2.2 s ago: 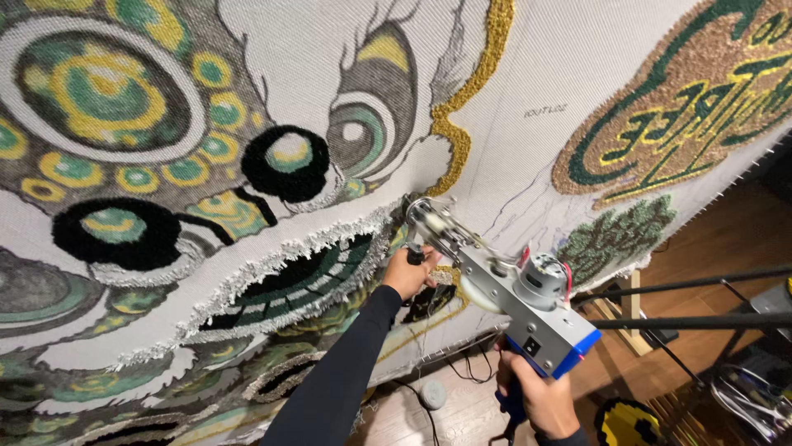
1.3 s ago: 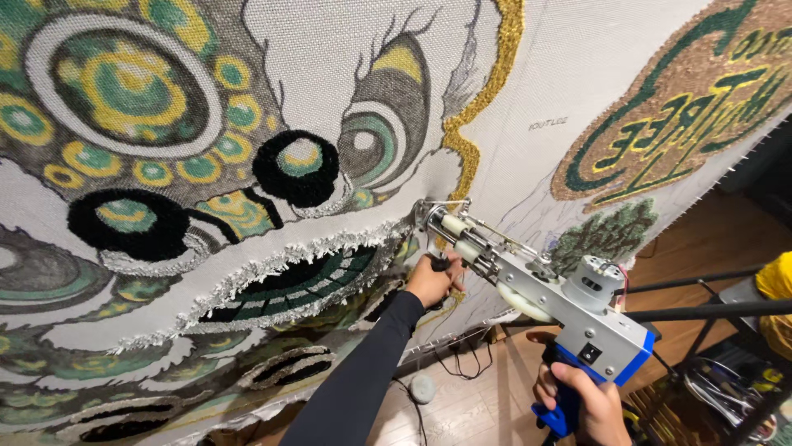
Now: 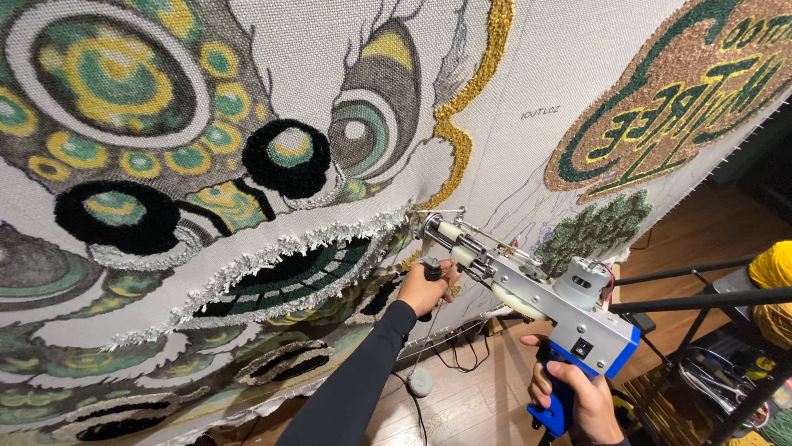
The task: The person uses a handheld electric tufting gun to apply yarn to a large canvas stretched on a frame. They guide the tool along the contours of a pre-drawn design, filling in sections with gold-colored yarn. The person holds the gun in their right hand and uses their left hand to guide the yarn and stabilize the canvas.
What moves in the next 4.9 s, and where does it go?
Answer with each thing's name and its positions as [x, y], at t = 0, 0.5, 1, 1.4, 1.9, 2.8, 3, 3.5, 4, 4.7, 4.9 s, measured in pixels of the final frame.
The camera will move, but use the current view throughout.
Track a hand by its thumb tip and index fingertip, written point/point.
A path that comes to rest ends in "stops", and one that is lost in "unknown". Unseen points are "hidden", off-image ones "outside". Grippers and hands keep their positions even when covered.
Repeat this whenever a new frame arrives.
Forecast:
silver and blue tufting gun: [552, 305] [507, 272] [510, 270] [519, 271] [576, 290] [568, 297] [566, 296] [522, 276] [504, 272] [539, 285] [569, 294]
left hand: [456, 277]/[455, 266] [434, 245]/[430, 238] [430, 236]/[431, 233] [431, 239]/[432, 240] [465, 257]/[466, 257] [465, 270]/[462, 261] [464, 269]/[461, 261] [442, 249]/[437, 244] [421, 236]/[423, 232] [448, 249]/[438, 228] [465, 258]/[465, 255]
right hand: [553, 364]/[528, 340] [507, 325]/[508, 322] [508, 320]/[499, 321] [516, 324]/[503, 315] [589, 349]/[558, 323] [579, 354]/[549, 332] [576, 351]/[546, 330] [528, 334]/[519, 327] [504, 326]/[494, 322] [543, 347]/[521, 320] [581, 361]/[548, 332]

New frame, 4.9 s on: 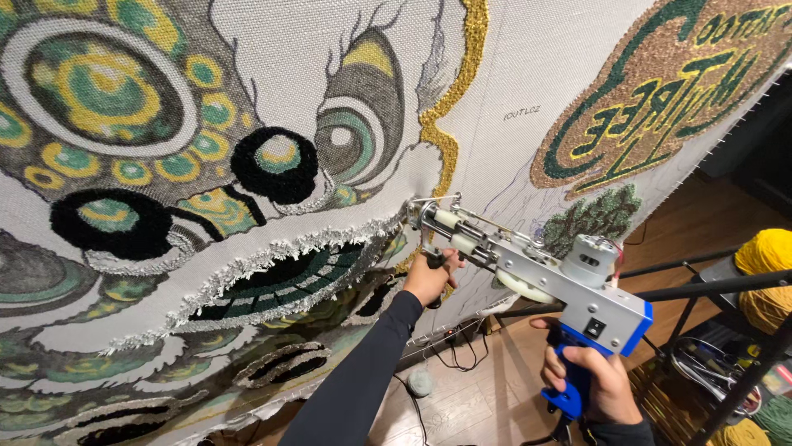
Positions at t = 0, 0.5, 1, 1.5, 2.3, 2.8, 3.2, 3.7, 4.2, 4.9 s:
silver and blue tufting gun: [559, 287] [568, 297] [557, 294] [517, 287] [498, 274] [512, 277] [561, 289] [565, 298] [552, 291] [491, 280]
left hand: [458, 255]/[459, 252] [467, 272]/[465, 266] [463, 274]/[458, 263] [439, 258]/[435, 249] [420, 234]/[417, 242] [431, 237]/[429, 238] [457, 257]/[456, 253] [465, 268]/[462, 259] [456, 267]/[453, 257] [430, 246]/[429, 249]
right hand: [570, 350]/[538, 324] [578, 362]/[545, 333] [566, 356]/[535, 331] [519, 344]/[503, 327] [492, 328]/[482, 321] [508, 332]/[493, 314] [570, 351]/[538, 323] [577, 364]/[542, 335] [564, 354]/[532, 327] [501, 336]/[504, 314]

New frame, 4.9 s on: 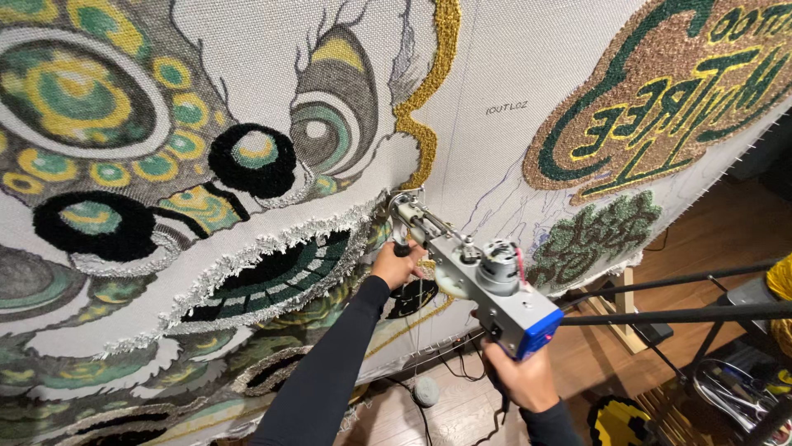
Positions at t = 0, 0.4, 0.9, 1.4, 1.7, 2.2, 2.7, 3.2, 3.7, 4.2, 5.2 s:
silver and blue tufting gun: [483, 287] [484, 282] [495, 281] [549, 315] [577, 322] [566, 303] [561, 298] [547, 293] [498, 281] [495, 282] [580, 301]
left hand: [424, 252]/[424, 254] [410, 242]/[407, 245] [417, 239]/[414, 245] [450, 267]/[446, 265] [469, 274]/[465, 276] [458, 281]/[449, 279] [449, 278]/[450, 281] [445, 270]/[437, 278] [422, 253]/[410, 263] [411, 244]/[403, 256] [468, 262]/[466, 257]
right hand: [488, 345]/[492, 324] [478, 342]/[469, 333] [489, 339]/[478, 324] [540, 359]/[541, 363] [570, 369]/[568, 370] [570, 358]/[553, 349] [567, 349]/[546, 337] [549, 344]/[531, 333] [495, 336]/[491, 328] [485, 332]/[483, 335] [580, 359]/[558, 340]

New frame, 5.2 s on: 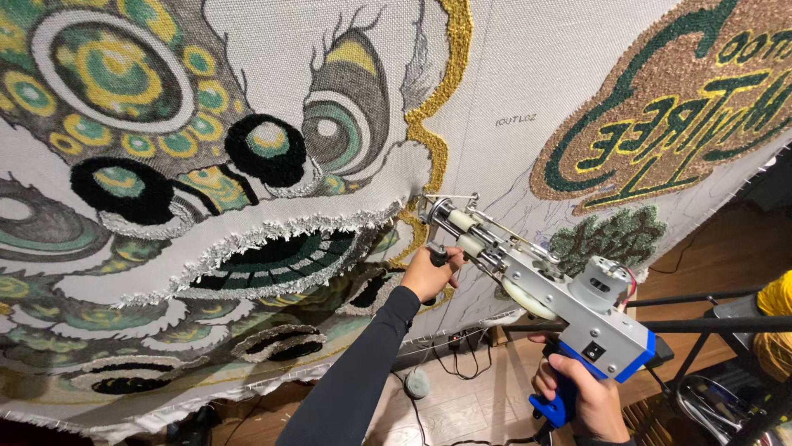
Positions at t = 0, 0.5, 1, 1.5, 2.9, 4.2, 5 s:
silver and blue tufting gun: [563, 305] [538, 302] [520, 287] [485, 284] [562, 305] [538, 298] [491, 278]
left hand: [461, 260]/[460, 255] [445, 269]/[445, 260] [438, 262]/[433, 252] [417, 242]/[414, 244] [461, 262]/[458, 250] [448, 271]/[445, 272] [420, 237]/[416, 240]
right hand: [555, 358]/[537, 340] [533, 352]/[513, 338] [513, 337]/[500, 325] [475, 334]/[472, 328] [559, 365]/[536, 342] [537, 353]/[514, 335] [483, 333]/[477, 325]

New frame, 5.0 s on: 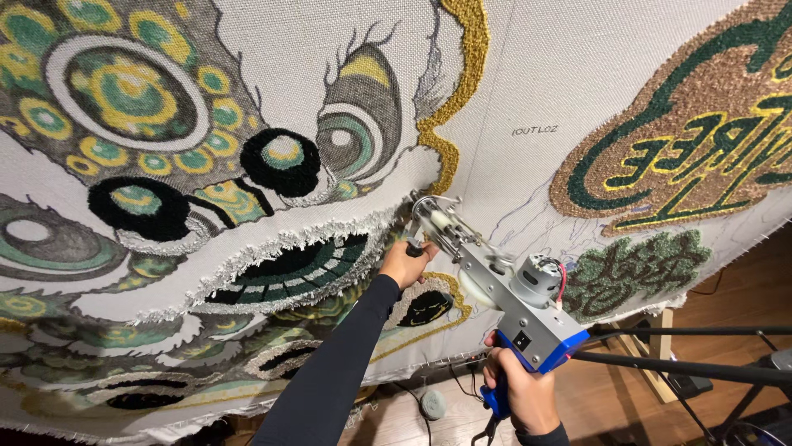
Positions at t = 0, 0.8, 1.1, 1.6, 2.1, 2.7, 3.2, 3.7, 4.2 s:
silver and blue tufting gun: [507, 295] [542, 299] [589, 314] [576, 324] [592, 329] [562, 314] [554, 310] [521, 313] [499, 310]
left hand: [437, 249]/[433, 251] [459, 262]/[449, 255] [478, 268]/[478, 267] [473, 286]/[470, 275] [422, 214]/[407, 218] [416, 211]/[408, 214] [413, 210]/[406, 215] [457, 282]/[450, 260] [415, 261]/[400, 265]
right hand: [496, 352]/[490, 344] [540, 363]/[538, 367] [593, 382]/[585, 377] [577, 393]/[553, 363] [589, 391]/[564, 361] [559, 377]/[535, 350] [551, 371]/[529, 346] [517, 372]/[509, 362] [493, 363]/[499, 347]

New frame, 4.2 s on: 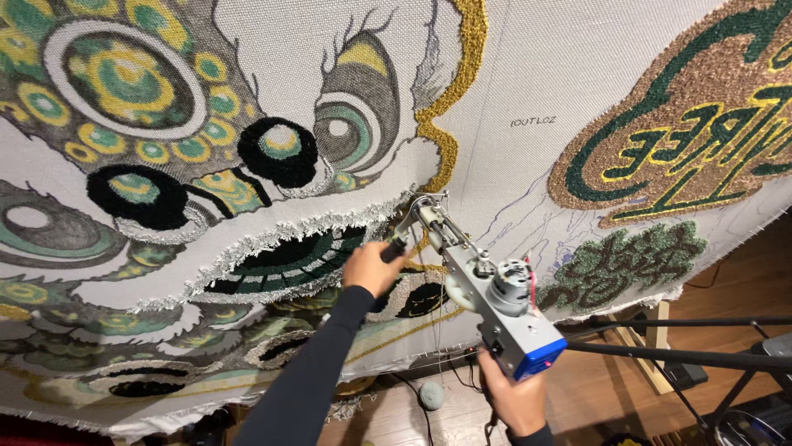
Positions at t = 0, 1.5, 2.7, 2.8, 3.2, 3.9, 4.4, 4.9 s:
silver and blue tufting gun: [491, 301] [514, 301] [561, 322] [559, 320] [555, 315] [509, 296] [498, 294] [501, 285]
left hand: [409, 254]/[395, 257] [429, 252]/[419, 252] [465, 282]/[467, 279] [465, 282]/[467, 281] [462, 282]/[464, 282] [432, 258]/[429, 258] [422, 244]/[413, 253] [424, 236]/[418, 243]
right hand: [485, 353]/[491, 338] [497, 354]/[497, 357] [556, 381]/[534, 356] [553, 380]/[532, 353] [547, 375]/[527, 348] [499, 351]/[496, 331] [484, 346]/[484, 343] [492, 341]/[493, 330]

